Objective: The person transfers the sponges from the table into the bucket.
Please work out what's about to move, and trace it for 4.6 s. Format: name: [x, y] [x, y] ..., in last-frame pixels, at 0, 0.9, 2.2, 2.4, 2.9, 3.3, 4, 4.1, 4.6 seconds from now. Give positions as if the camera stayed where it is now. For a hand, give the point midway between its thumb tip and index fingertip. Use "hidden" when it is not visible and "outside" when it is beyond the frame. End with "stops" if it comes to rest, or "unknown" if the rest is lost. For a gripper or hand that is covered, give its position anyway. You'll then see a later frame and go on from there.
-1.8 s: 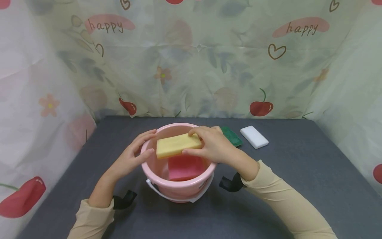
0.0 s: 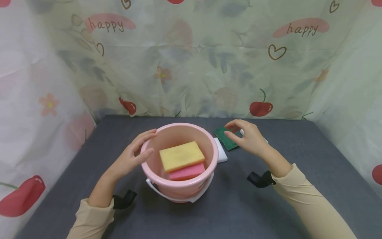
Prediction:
green scouring sponge: [227, 139] [227, 139] [227, 137] [227, 137] [229, 136] [232, 133] [233, 130] stops
right hand: [224, 131] [234, 134] [229, 139] [230, 139] [232, 137] [234, 135] [236, 133] [236, 132] [237, 130]

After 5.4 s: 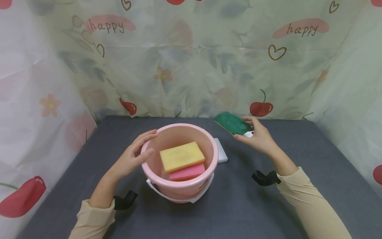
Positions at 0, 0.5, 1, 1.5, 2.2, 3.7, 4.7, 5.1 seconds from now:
green scouring sponge: [233, 124] [230, 121] [226, 120] [216, 125] [201, 139] [182, 155] [188, 177] [188, 177]
right hand: [237, 127] [236, 125] [233, 125] [226, 130] [212, 142] [196, 154] [197, 152] [207, 147]

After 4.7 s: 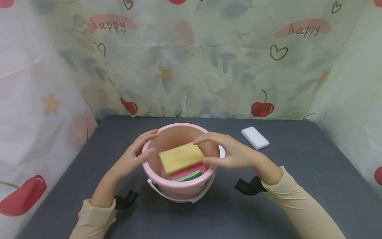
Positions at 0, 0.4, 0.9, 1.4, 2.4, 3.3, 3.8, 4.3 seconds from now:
right hand: [199, 152] [208, 147] [224, 134] [242, 128] [258, 137] [258, 140] [259, 137] [258, 135]

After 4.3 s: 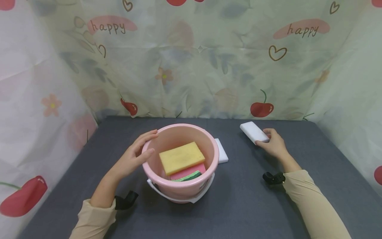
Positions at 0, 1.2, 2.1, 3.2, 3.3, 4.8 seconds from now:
white sponge: [254, 133] [249, 129] [239, 127] [225, 125] [224, 125] [204, 134]
right hand: [257, 135] [255, 131] [246, 130] [232, 131] [232, 131] [215, 141]

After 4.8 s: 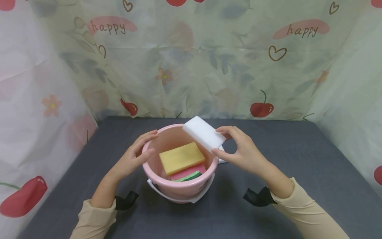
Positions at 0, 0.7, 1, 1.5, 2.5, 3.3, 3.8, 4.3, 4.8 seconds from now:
white sponge: [204, 134] [197, 138] [194, 140] [192, 140] [191, 151] stops
right hand: [215, 141] [208, 145] [205, 146] [201, 147] [201, 147] [217, 137] [222, 138] [221, 145] [219, 149]

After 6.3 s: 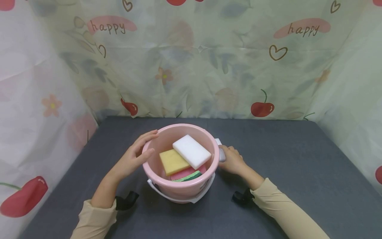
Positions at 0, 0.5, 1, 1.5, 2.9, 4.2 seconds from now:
white sponge: [221, 151] [221, 148] [222, 144] [223, 139] [228, 127] [219, 129]
right hand: [216, 153] [218, 150] [222, 146] [225, 142] [230, 133] [223, 136]

